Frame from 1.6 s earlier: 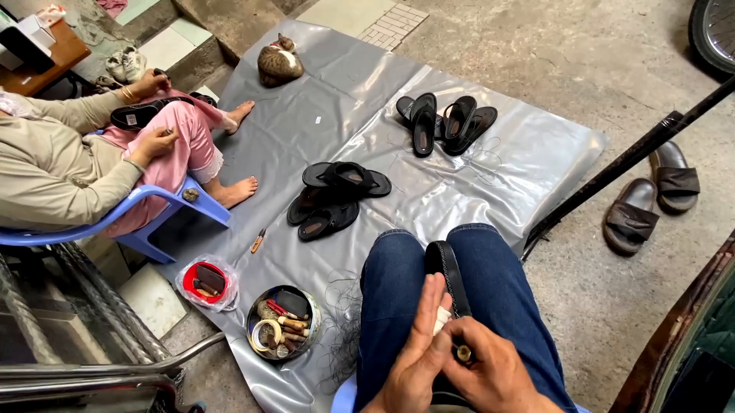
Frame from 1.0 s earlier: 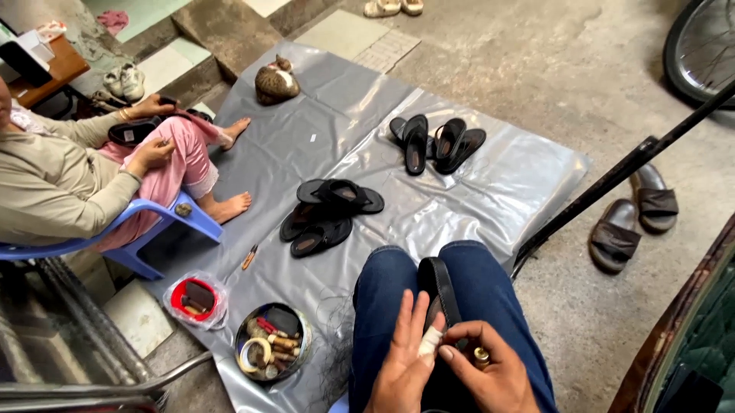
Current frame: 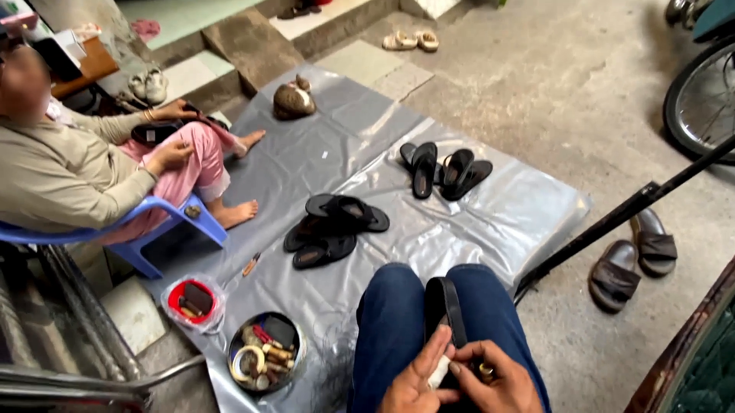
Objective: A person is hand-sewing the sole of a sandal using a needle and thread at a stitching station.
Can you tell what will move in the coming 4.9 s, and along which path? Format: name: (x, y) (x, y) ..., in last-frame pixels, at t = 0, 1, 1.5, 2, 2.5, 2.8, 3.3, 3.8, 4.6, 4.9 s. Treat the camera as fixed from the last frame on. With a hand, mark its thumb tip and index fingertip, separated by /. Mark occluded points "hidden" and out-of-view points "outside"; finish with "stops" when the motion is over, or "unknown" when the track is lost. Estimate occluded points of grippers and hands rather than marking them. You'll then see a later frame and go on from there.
black sandal with brown strap: (444, 338) (443, 343) (455, 343) (460, 346) stops
stitching awl: (486, 371) (484, 389) hidden hidden hidden (480, 353) (477, 346) hidden hidden (481, 353)
left hand: (430, 401)/(444, 335) (437, 350)/(439, 344) (449, 358)/(451, 350) (453, 356)/(450, 348) (447, 358)/(442, 355) (448, 357)/(441, 352) (446, 357)/(443, 354) (456, 360)/(451, 362) (454, 366)/(456, 358) (462, 363)/(460, 357)
right hand: (459, 365)/(460, 359) (460, 389)/(466, 358) unknown

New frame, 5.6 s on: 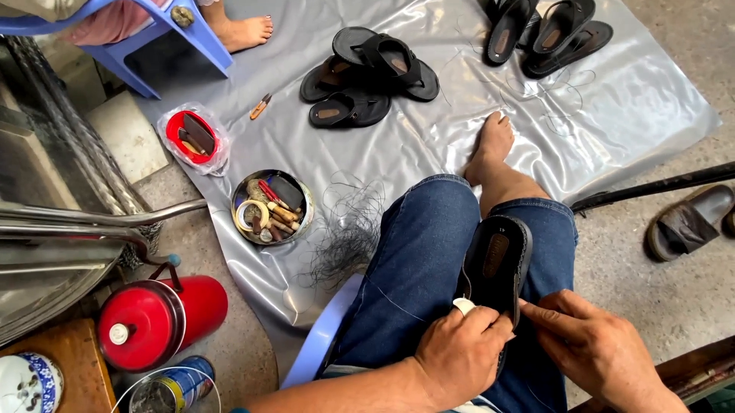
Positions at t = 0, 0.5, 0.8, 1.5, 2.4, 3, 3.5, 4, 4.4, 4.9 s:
black sandal with brown strap: (496, 296) (493, 293) (491, 291) (492, 291) (497, 302) (509, 305) (508, 303) (512, 311) (528, 317) (529, 315)
stitching awl: hidden hidden hidden hidden hidden hidden hidden (582, 300) (582, 318) (578, 339)
sewing thread: (404, 307) (402, 301) (398, 300) (395, 304) (480, 303) hidden hidden (546, 307) (536, 311) (522, 317)
left hand: (508, 336)/(514, 316) (499, 331)/(504, 317) (496, 326)/(500, 315) (500, 323)/(507, 312) (453, 305)/(455, 309) (499, 307)/(499, 281) (491, 299)/(494, 275) (479, 300)/(527, 287) (538, 344)/(542, 295) (532, 316)/(530, 308)
right hand: (538, 328)/(521, 305) (537, 326)/(514, 306) (532, 319)/(512, 303) (528, 321)/(514, 306) (528, 327)/(516, 306) (527, 329)/(518, 306) (526, 329)/(516, 305) (592, 342)/(560, 303) (598, 352)/(562, 306) (544, 331)/(533, 313)

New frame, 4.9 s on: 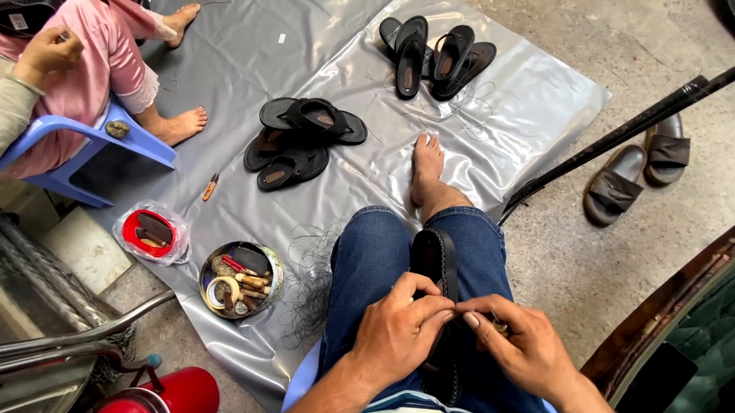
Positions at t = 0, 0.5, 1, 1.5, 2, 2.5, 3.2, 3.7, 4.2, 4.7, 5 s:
black sandal with brown strap: (438, 315) (439, 319) (444, 319) (445, 321) (447, 322) (447, 316) (439, 313) (439, 313) (439, 314) (434, 300) (434, 299)
stitching awl: (496, 324) (480, 331) (488, 326) (497, 321) (496, 315) (494, 312) (479, 296) (460, 309) (458, 306) hidden hidden
sewing thread: (459, 317) (453, 325) (456, 321) (459, 317) (416, 316) (452, 309) (394, 304) (464, 318) hidden hidden hidden
left hand: (450, 315)/(448, 308) (447, 341)/(450, 337) (433, 337)/(443, 325) (408, 328)/(412, 319) (406, 293)/(421, 285) (423, 301)/(445, 292) (339, 276)/(342, 258) (433, 320)/(425, 319) (435, 320)/(432, 322) (445, 327)/(433, 333) (410, 327)/(413, 321)
right hand: (467, 326)/(457, 312) (465, 337)/(474, 341) unknown

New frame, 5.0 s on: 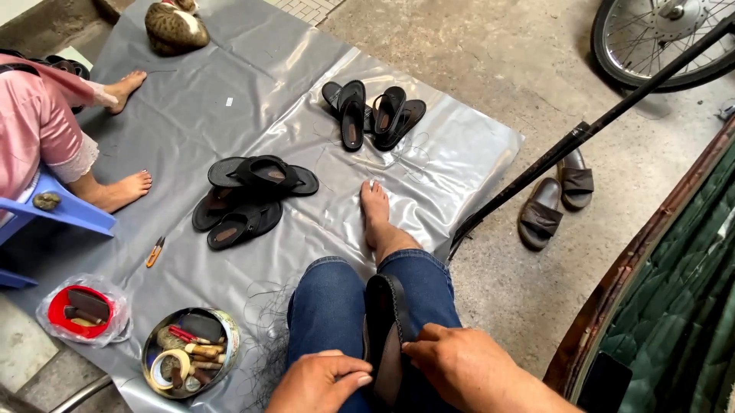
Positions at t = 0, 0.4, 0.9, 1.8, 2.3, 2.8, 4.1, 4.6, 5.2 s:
black sandal with brown strap: (388, 344) (390, 354) (393, 358) stops
stitching awl: hidden hidden hidden (444, 352) (443, 355) (448, 335) (446, 351) (476, 327) (416, 345)
sewing thread: hidden hidden hidden hidden (409, 355) (417, 357) (405, 346) (347, 350) (425, 368)
left hand: (367, 376)/(371, 370) (363, 364)/(369, 361) (375, 367)/(391, 337) (403, 355)/(407, 351) (398, 376)/(401, 368) (364, 371)/(368, 344) (372, 346)/(390, 329) (250, 332)/(229, 314) (386, 366)/(382, 360)
right hand: (415, 360)/(403, 351) (415, 363)/(402, 348) (419, 370)/(404, 348) (421, 361)/(412, 336) (423, 359)/(433, 363) (461, 343)/(442, 321) (417, 350)/(412, 343) (478, 352)/(459, 321) (434, 356)/(408, 346)

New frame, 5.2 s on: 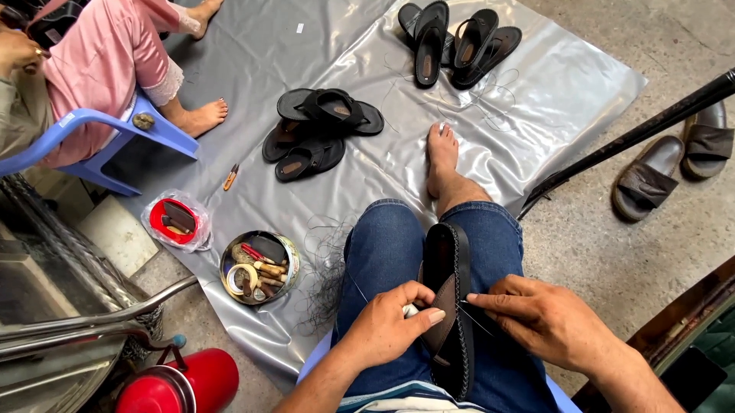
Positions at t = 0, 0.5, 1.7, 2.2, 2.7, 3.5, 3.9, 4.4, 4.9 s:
black sandal with brown strap: (447, 310) (446, 311) (439, 297) (436, 295) (441, 301) (435, 298) (441, 299) (444, 302) (449, 303)
sewing thread: (480, 326) (475, 325) (359, 303) (355, 300) (355, 301) (353, 301) (356, 308) (420, 314) (441, 298)
left hand: (438, 316)/(434, 309) (437, 314)/(435, 308) (457, 319)/(453, 313) (449, 321)/(441, 317) (449, 320)/(441, 317) (445, 323)/(439, 316) (464, 328)/(456, 325) (398, 322)/(402, 325) (433, 296)/(440, 291)
right hand: (492, 316)/(464, 301) (490, 315)/(462, 300) (480, 310)/(457, 295) (472, 309)/(454, 298) (496, 322)/(466, 303) (468, 315)/(456, 306) (473, 313)/(476, 309) stops

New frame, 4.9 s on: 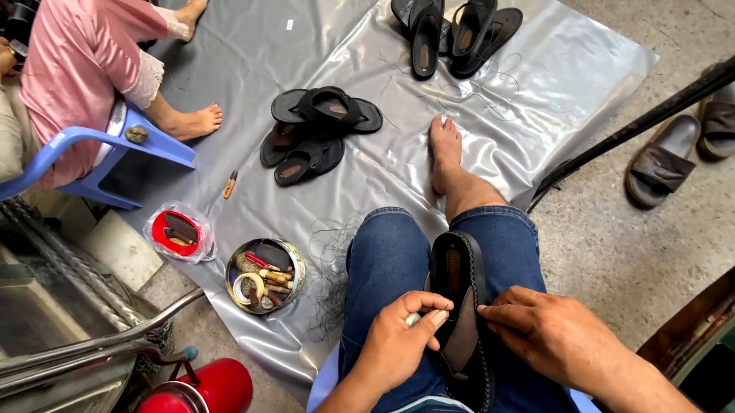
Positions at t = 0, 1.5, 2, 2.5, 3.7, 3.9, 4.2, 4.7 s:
black sandal with brown strap: (462, 319) (461, 325) (462, 322) (456, 335) stops
stitching awl: hidden (509, 348) (487, 329) outside (510, 330) (525, 329) (504, 313) (476, 321)
sewing thread: (452, 314) hidden (478, 315) (489, 329) (469, 321) (473, 324) (412, 326) (483, 335)
left hand: (444, 313)/(451, 307) (471, 336)/(475, 327) (464, 349)/(476, 342) (423, 338)/(433, 301) (437, 320)/(457, 306) (417, 321)/(429, 305) (325, 295)/(321, 283) (451, 339)/(442, 338)
right hand: (492, 329)/(478, 313) (486, 346)/(480, 342) (482, 338)/(492, 335) (729, 259)/(727, 240) (481, 328)/(482, 326) (492, 330)/(486, 316) (529, 337)/(497, 305) (501, 339)/(468, 320)

